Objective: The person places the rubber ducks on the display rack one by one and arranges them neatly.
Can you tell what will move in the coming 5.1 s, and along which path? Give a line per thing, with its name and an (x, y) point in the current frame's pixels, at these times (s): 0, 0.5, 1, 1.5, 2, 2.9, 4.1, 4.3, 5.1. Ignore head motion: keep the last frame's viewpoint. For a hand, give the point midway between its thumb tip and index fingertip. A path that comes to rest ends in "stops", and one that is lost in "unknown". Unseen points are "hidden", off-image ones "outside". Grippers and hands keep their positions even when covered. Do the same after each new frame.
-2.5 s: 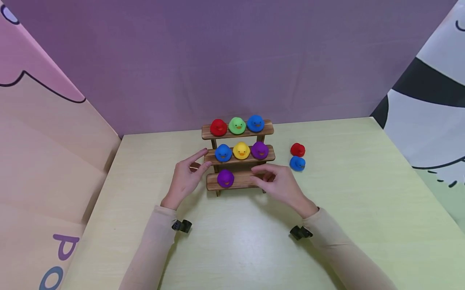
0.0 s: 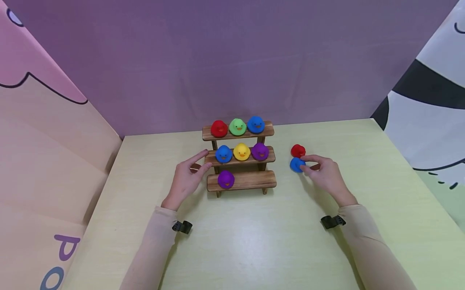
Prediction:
blue rubber duck: (297, 165) (297, 165) (296, 166) (292, 167) (287, 170) (274, 175) (254, 179) (250, 180) (244, 179)
right hand: (307, 162) (307, 163) (306, 162) (303, 162) (298, 166) (285, 171) (264, 177) (261, 177) (254, 178)

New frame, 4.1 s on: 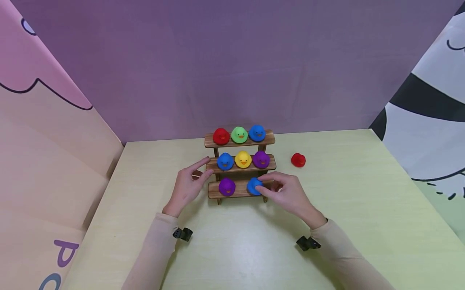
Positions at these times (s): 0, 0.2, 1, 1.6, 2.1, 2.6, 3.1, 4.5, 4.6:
blue rubber duck: (255, 186) (251, 186) (245, 186) stops
right hand: (265, 184) (262, 184) (255, 185) (255, 185) (259, 187) (270, 182) (284, 176) (308, 156) (307, 157)

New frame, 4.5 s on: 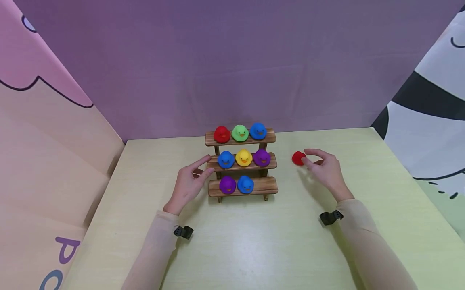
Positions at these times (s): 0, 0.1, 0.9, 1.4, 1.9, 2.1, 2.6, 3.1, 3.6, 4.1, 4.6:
red rubber duck: (299, 159) (299, 159) (299, 158) (299, 159) (297, 161) (296, 163) (290, 167) (284, 172) (274, 179) (265, 183) (263, 184)
right hand: (309, 155) (308, 155) (308, 157) (308, 157) (306, 159) (305, 160) (299, 166) (295, 172) (286, 179) (276, 182) (275, 183)

